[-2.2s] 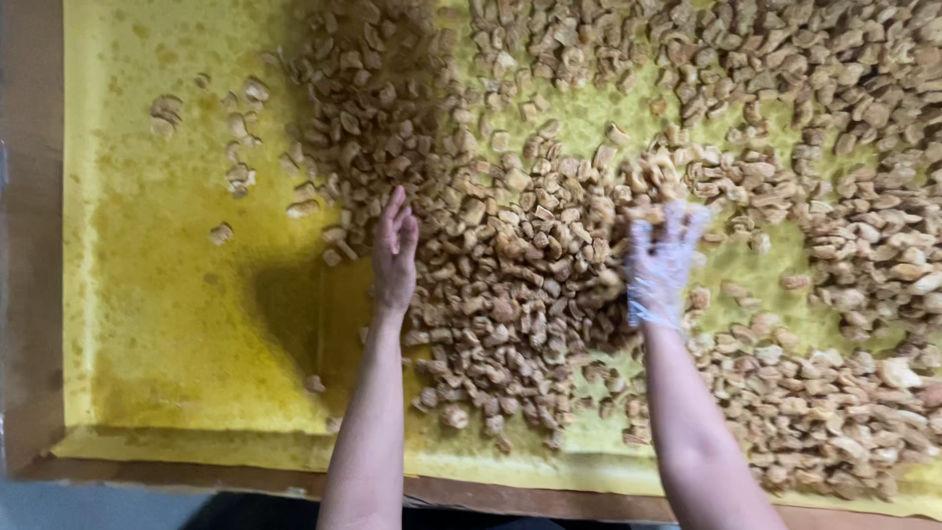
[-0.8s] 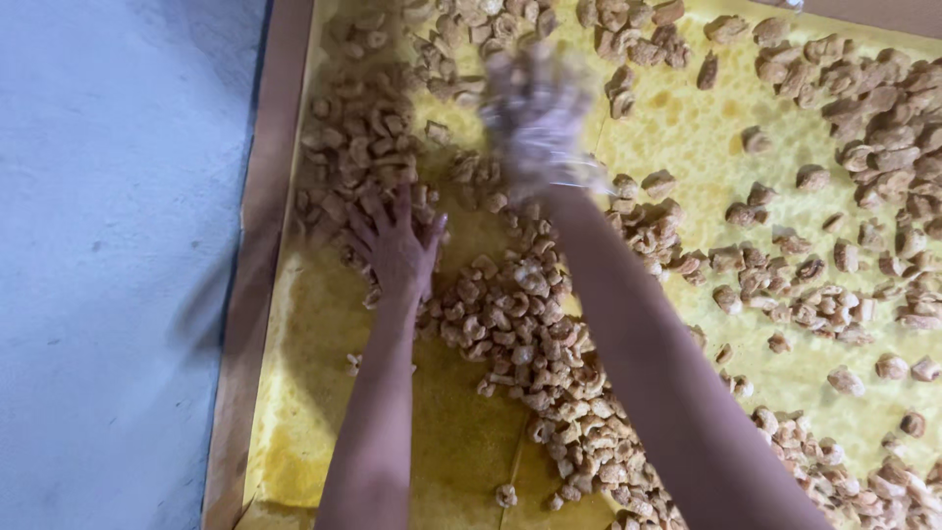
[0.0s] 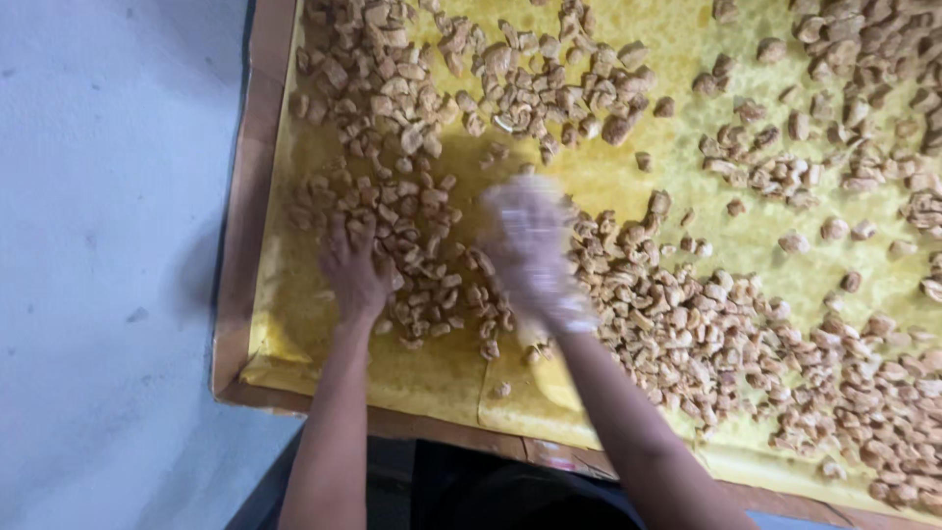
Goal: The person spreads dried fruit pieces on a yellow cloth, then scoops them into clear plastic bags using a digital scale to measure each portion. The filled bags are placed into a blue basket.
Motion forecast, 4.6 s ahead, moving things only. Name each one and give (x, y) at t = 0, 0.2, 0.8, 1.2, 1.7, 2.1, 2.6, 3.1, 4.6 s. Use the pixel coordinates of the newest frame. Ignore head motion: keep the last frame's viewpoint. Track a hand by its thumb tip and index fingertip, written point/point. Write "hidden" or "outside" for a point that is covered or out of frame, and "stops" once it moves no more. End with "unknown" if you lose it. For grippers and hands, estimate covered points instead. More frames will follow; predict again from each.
batch of dried fruit pieces: (589, 250) (620, 283) (573, 249) (555, 220) (512, 199) (505, 170) (505, 213) (545, 257) (628, 263)
left hand: (389, 256)/(371, 218) (457, 265)/(436, 230) (405, 289)/(367, 262) (433, 265)/(399, 237) (400, 59)/(371, 22) (418, 63)/(373, 11) (408, 251)/(389, 211) (514, 305)/(502, 264) (622, 376)/(599, 331)
right hand: (496, 241)/(492, 207) (769, 297)/(832, 297) (467, 335)/(467, 292) (553, 240)/(592, 206) (475, 102)/(495, 51) (512, 57)/outside (453, 290)/(460, 256) (734, 355)/(778, 352) (663, 410)/(667, 362)

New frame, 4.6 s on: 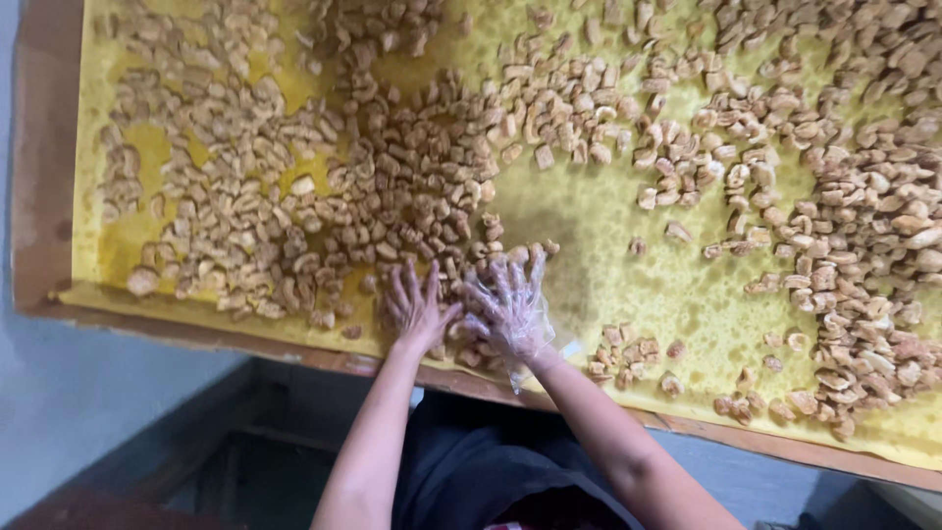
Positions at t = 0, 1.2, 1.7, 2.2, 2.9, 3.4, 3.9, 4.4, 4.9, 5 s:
batch of dried fruit pieces: (442, 177) (515, 48) (461, 46) (482, 113) (755, 152) (636, 182) (595, 192) (680, 130) (702, 78) (696, 82)
left hand: (462, 302)/(434, 255) (577, 126)/(574, 76) (509, 117)/(482, 73) (512, 210)/(490, 152) (617, 198)/(582, 163) (554, 238)/(522, 209) (547, 242)/(515, 216) (613, 180)/(585, 148) (635, 116)/(601, 92) (641, 112)/(607, 87)
right hand: (477, 321)/(475, 270) outside outside (540, 139)/(565, 88) outside (696, 236)/(730, 188) (618, 342)/(630, 289) (933, 38)/outside outside (736, 33)/outside

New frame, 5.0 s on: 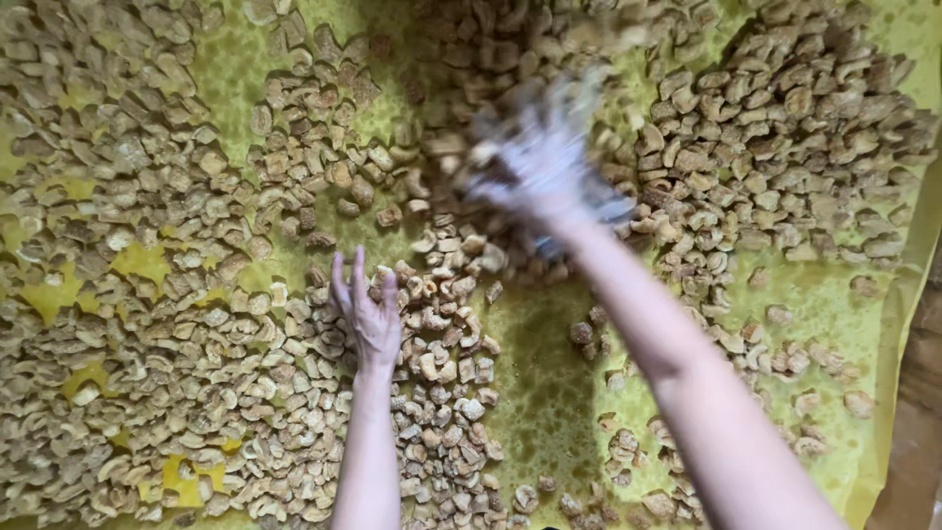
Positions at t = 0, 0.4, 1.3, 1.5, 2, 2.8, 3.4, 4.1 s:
batch of dried fruit pieces: (442, 236) (463, 219) (533, 235) (528, 241) (485, 303) (442, 366) (404, 487) (404, 487)
left hand: (392, 276)/(359, 246) (435, 272)/(404, 239) (494, 179)/(454, 140) (493, 197)/(453, 156) (573, 404)/(594, 370) (527, 455)/(524, 423) (529, 497)/(527, 477) outside
right hand: (459, 188)/(481, 128) (650, 53)/outside (584, 207)/(623, 150) (601, 222)/(666, 170) (611, 438)/(660, 395) (566, 504)/(574, 458) (519, 516)/(519, 468) outside

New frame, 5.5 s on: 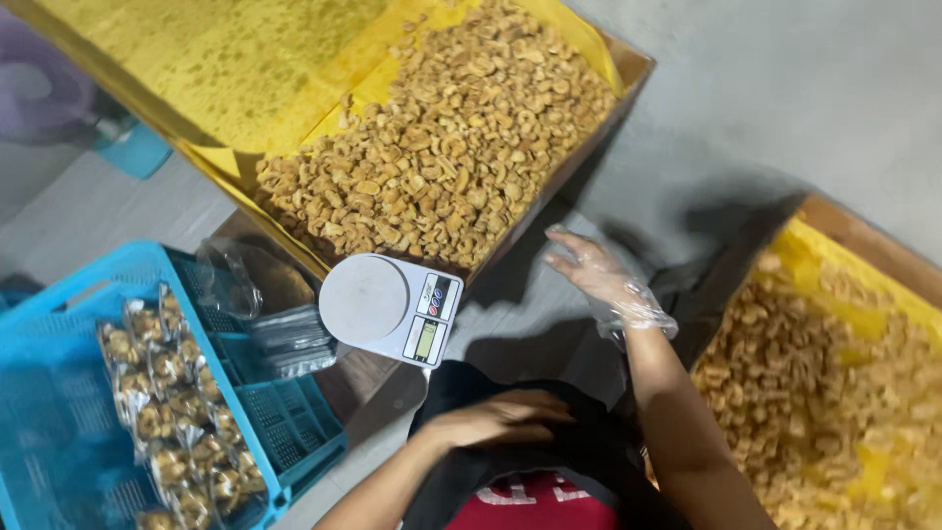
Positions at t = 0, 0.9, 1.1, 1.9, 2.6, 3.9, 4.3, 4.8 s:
clear plastic pouch with silver back: hidden hidden hidden hidden (323, 357) (406, 169) (395, 162) (392, 146)
left hand: (537, 423)/(556, 398) (532, 318)/(531, 294) (537, 304)/(530, 304) (298, 384)/(297, 393) (323, 368)/(323, 363) (461, 163)/(463, 170) (445, 161)/(442, 176) (431, 174)/(420, 159)
right hand: (548, 262)/(550, 236) (426, 125)/(417, 117) (419, 129)/(406, 112) (426, 155)/(412, 128) (431, 156)/(420, 129) (460, 161)/(456, 166) (443, 150)/(442, 166) (432, 160)/(440, 167)

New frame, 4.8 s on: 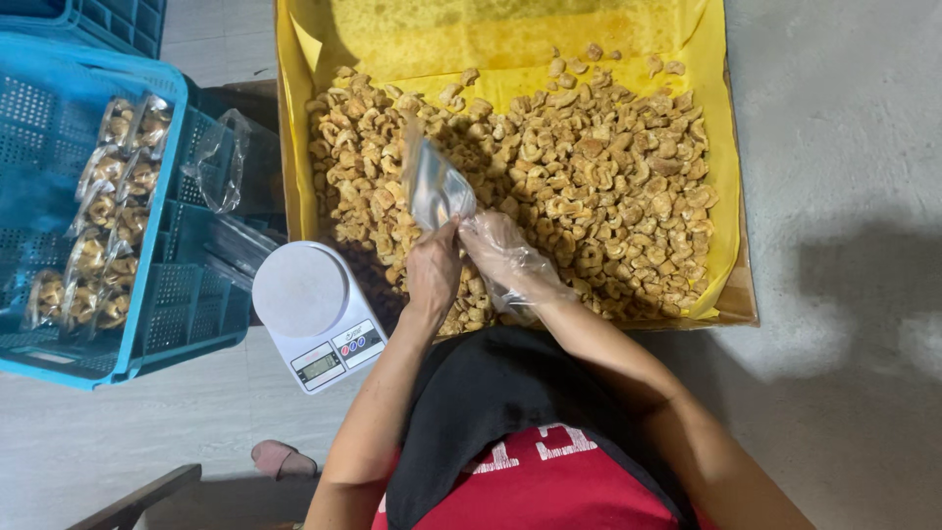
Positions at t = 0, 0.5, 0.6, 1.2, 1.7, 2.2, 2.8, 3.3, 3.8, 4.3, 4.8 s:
clear plastic pouch with silver back: (437, 184) (415, 180) (423, 171) (427, 171) (438, 175) (435, 190) (467, 190) (426, 149) (315, 187) (388, 203) (426, 191)
left hand: (447, 240)/(451, 216) (444, 229)/(414, 182) (437, 226)/(401, 179) (337, 187)/(331, 171) (355, 185)/(346, 175) (379, 191)/(366, 190) (362, 190)/(381, 192) (415, 182)/(435, 155) (281, 226)/(269, 166) (351, 234)/(344, 180) (387, 223)/(390, 162)
right hand: (460, 227)/(464, 236) (457, 193)/(455, 198) (455, 198)/(455, 208) (481, 172)/(472, 150) (499, 183)/(490, 179) (494, 197)/(490, 201) (529, 182)/(523, 180) (425, 169)/(404, 128) (506, 236)/(503, 158) (524, 262)/(506, 204) (542, 266)/(523, 227)

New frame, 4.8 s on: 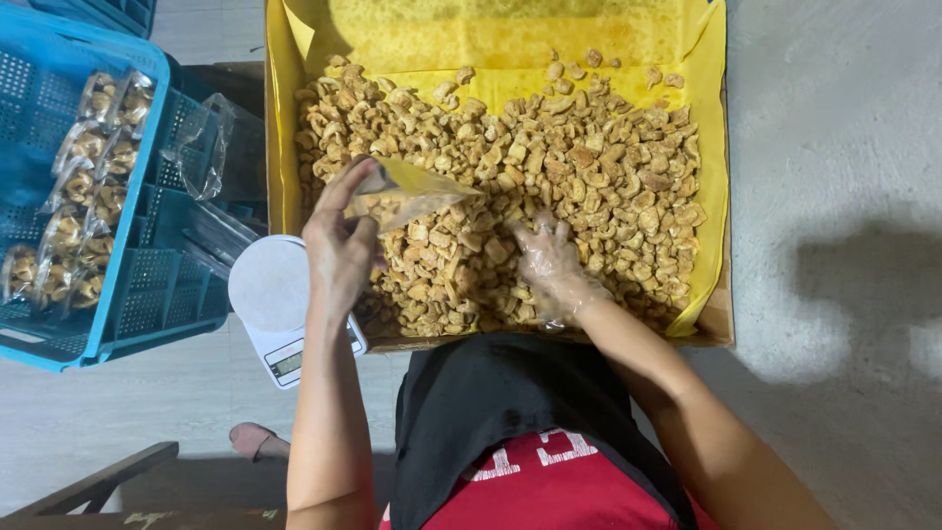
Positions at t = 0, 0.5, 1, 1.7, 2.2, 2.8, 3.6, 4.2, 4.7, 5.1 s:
clear plastic pouch with silver back: (409, 196) (546, 197) (573, 183) (531, 186) (495, 199) (513, 150) (559, 165) (507, 162) (450, 157) (463, 146)
handful of dried fruit pieces: (530, 228) (635, 157) (607, 156) (526, 193) (487, 205) (504, 159) hidden hidden hidden hidden
handful of dried fruit pieces: hidden hidden hidden hidden hidden (572, 196) (585, 120) (499, 161) (443, 162) (455, 151)
left hand: (367, 227)/(373, 164) (532, 222)/(535, 166) (561, 224)/(549, 154) (515, 199)/(524, 158) (465, 220)/(496, 147) (496, 162)/(501, 110) (550, 183)/(549, 126) (501, 185)/(523, 139) (424, 181)/(438, 126) (435, 176)/(452, 107)
right hand: (529, 271)/(513, 230) (662, 144)/(660, 104) (658, 117)/(645, 92) (605, 138)/(637, 110) (559, 232)/(548, 192) (561, 210)/(556, 197) (617, 75)/(607, 53) (577, 212)/(584, 177) (552, 204)/(543, 137) (540, 176)/(552, 160)

